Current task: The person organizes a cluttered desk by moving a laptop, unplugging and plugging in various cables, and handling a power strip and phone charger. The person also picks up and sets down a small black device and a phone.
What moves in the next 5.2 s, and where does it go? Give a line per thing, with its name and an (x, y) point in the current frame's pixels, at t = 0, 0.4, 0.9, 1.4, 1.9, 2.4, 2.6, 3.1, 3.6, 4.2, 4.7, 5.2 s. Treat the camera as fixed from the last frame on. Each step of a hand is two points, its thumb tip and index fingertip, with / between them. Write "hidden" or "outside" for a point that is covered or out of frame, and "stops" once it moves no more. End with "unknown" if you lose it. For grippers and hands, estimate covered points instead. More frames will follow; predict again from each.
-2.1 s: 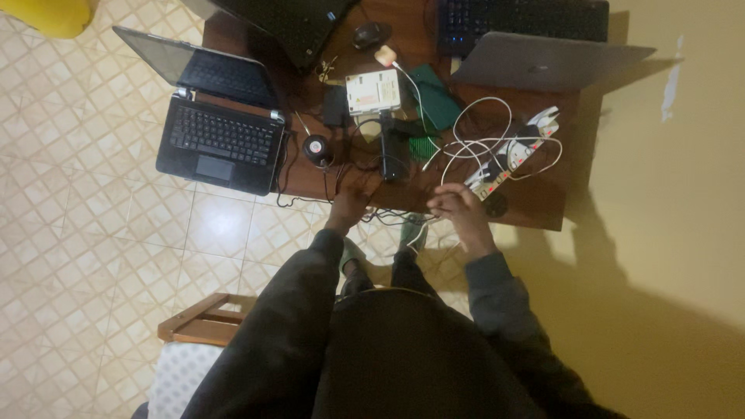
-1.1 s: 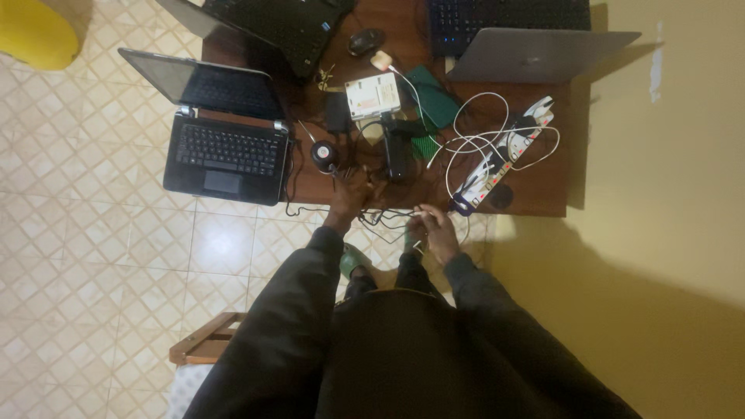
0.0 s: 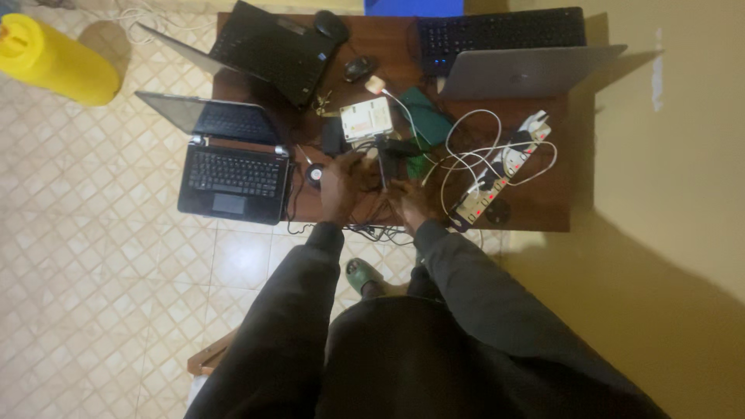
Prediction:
thin black charger cable: (372, 175) (365, 142) (379, 164) (421, 193) (386, 205) (377, 201) (365, 197) (362, 191) (350, 196) (378, 208) (373, 224) (373, 220)
left hand: (365, 163)/(362, 156) (341, 128)/(341, 132) (372, 166)/(378, 160) (368, 212)/(367, 212) (371, 205)/(362, 195) (366, 188)/(363, 180) (340, 175)/(341, 171) (331, 186)/(329, 184) (330, 184)/(325, 174) (357, 216)/(344, 189) (368, 220)/(359, 213) (364, 217)/(342, 206)
right hand: (389, 190)/(392, 178) (396, 202)/(405, 184) (409, 176)/(400, 165) (445, 190)/(442, 174) (428, 201)/(426, 198) (387, 213)/(386, 202) (399, 211)/(400, 208) (414, 178)/(398, 180) (375, 202)/(375, 190) (408, 200)/(405, 195) (387, 225)/(382, 214) (392, 225)/(384, 221)

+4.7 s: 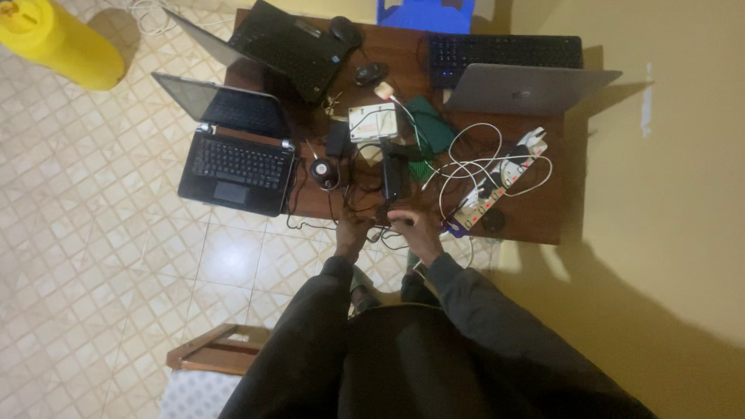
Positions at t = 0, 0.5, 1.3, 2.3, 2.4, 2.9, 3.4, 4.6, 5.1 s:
thin black charger cable: (377, 223) (377, 220) (381, 212) (382, 194) (382, 196) (374, 182) (219, 187) (142, 87) (85, 72)
left hand: (372, 220)/(363, 213) (367, 218)/(347, 205) (375, 209)/(374, 206) (379, 185)/(367, 181) (374, 173)/(363, 171) (368, 156)/(347, 156) (215, 205)/(210, 189) (105, 69)/(121, 71) (82, 71)/(101, 84)
right hand: (393, 224)/(388, 214) (396, 226)/(388, 221) (385, 230)/(384, 218) (399, 198)/(392, 198) (398, 203)/(394, 204) (408, 192)/(400, 187) (225, 192)/(233, 182) (161, 102)/(173, 102) (56, 66)/(88, 71)

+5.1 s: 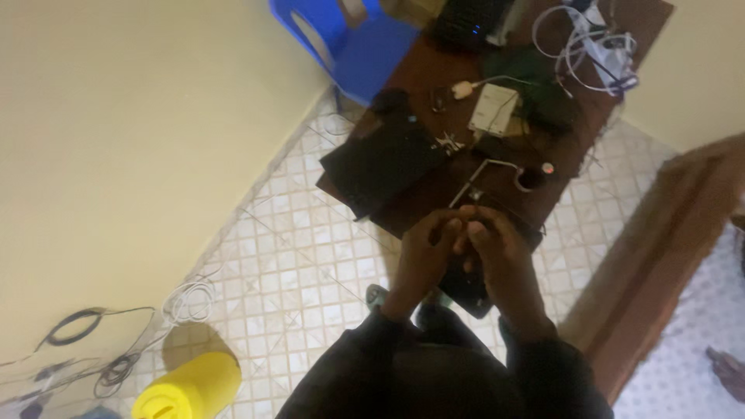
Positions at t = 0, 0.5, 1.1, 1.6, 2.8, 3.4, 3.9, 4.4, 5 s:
thin black charger cable: (463, 218) (461, 210) (425, 210) (419, 212) (440, 205) (448, 208) (449, 207) (439, 203) (430, 193)
left hand: (455, 223)/(463, 220) (442, 205)/(459, 205) (416, 209)/(429, 213) (407, 203)/(412, 196) (423, 194)/(433, 187) (436, 197)/(442, 187) (440, 203)/(444, 193) (422, 188)/(432, 192) (416, 185)/(413, 170)
right hand: (475, 224)/(462, 215) (475, 220)/(462, 218) (423, 227)/(420, 215) (420, 237)/(421, 226) (456, 223)/(459, 215) (457, 225)/(456, 215) (458, 223)/(455, 214) (451, 220)/(453, 209) (444, 206)/(438, 192)

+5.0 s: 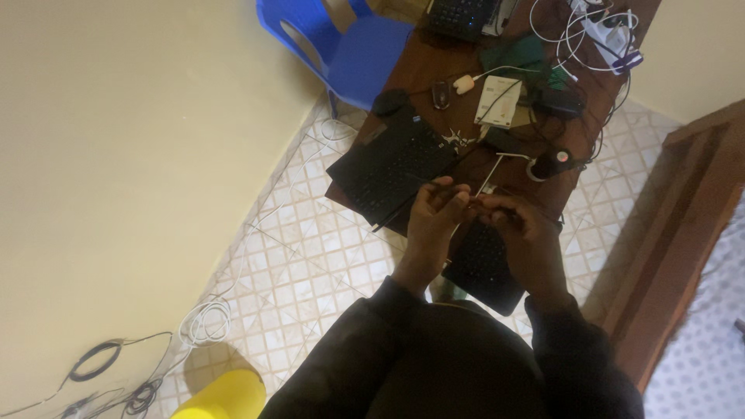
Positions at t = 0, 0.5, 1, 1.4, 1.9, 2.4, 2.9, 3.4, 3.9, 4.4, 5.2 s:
thin black charger cable: (477, 203) (494, 190) (499, 176) (507, 155) (676, 86) (697, 8) outside outside outside outside (581, 4)
left hand: (461, 196)/(452, 180) (448, 187)/(464, 185) (419, 154)/(421, 134) (453, 145)/(441, 125) (619, 100)/(585, 77) (697, 12)/outside outside outside outside (631, 11)/(621, 15) (547, 124)/(546, 127)
right hand: (496, 214)/(486, 200) (522, 197)/(527, 189) (566, 213)/(546, 199) (559, 172)/(537, 168) (744, 68)/(709, 69) outside outside (585, 33)/(568, 38) outside outside outside

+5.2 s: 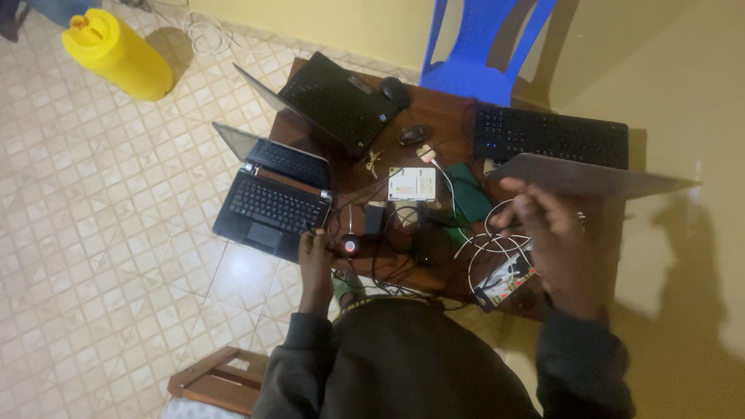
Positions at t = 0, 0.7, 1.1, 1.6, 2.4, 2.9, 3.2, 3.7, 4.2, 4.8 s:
black power adapter with taped end: (375, 220) (375, 220) (375, 220) (382, 225) (400, 224) (399, 222) (396, 220) (404, 220) (417, 237) (445, 222)
thin black charger cable: (402, 215) (357, 217) (350, 217) (343, 221) (377, 231) (381, 230) (379, 229) (380, 227) (374, 216) (408, 213)
left hand: (323, 231)/(325, 235) (366, 244)/(340, 236) (347, 234)/(346, 237) (346, 238)/(348, 237) (383, 236)/(382, 222) (387, 233)/(387, 224) (388, 236)/(389, 230) (390, 234)/(389, 228) (384, 224)/(387, 219) (421, 227)/(435, 205)
right hand: (522, 197)/(505, 186) (418, 233)/(413, 226) (403, 227)/(404, 201) (373, 218)/(397, 200) (396, 208)/(402, 196) (407, 231)/(413, 230) (389, 237)/(406, 224) (400, 230)/(403, 239) (428, 241)/(436, 229) (478, 230)/(450, 216)

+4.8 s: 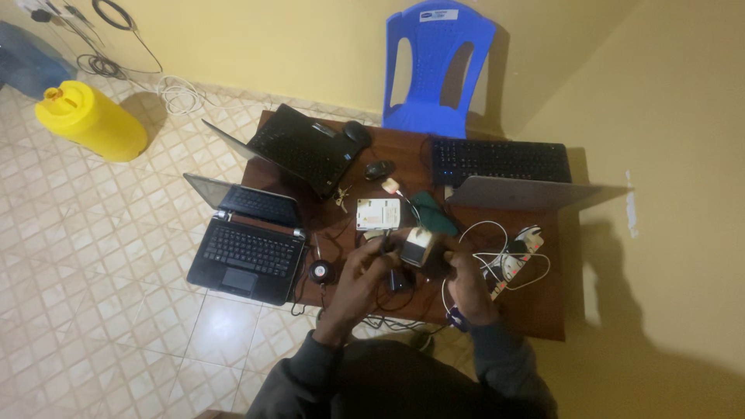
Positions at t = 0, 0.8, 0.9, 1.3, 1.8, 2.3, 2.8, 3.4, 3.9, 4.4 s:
black power adapter with taped end: (419, 250) (411, 243) (415, 243) (457, 264) (460, 270) (454, 266) (448, 273) (443, 259) (437, 251) (453, 242)
thin black charger cable: (382, 244) (387, 240) (389, 240) (384, 227) (414, 225) (422, 230) (420, 236) (403, 232) (403, 227) (379, 225)
left hand: (395, 256)/(407, 235) (421, 264)/(416, 230) (423, 265)/(420, 231) (397, 237)/(405, 222) (426, 241)/(430, 240) (432, 246)/(429, 223) (426, 245)/(437, 236) (412, 238)/(415, 243) (408, 237)/(415, 219) (381, 239)/(388, 232)
right hand: (450, 255)/(423, 245) (432, 260)/(424, 233) (440, 258)/(424, 240) (496, 246)/(443, 242) (493, 237)/(432, 241) (485, 244)/(442, 236) (475, 242)/(434, 250) (459, 244)/(445, 248) (463, 232)/(440, 232) (440, 261)/(449, 238)

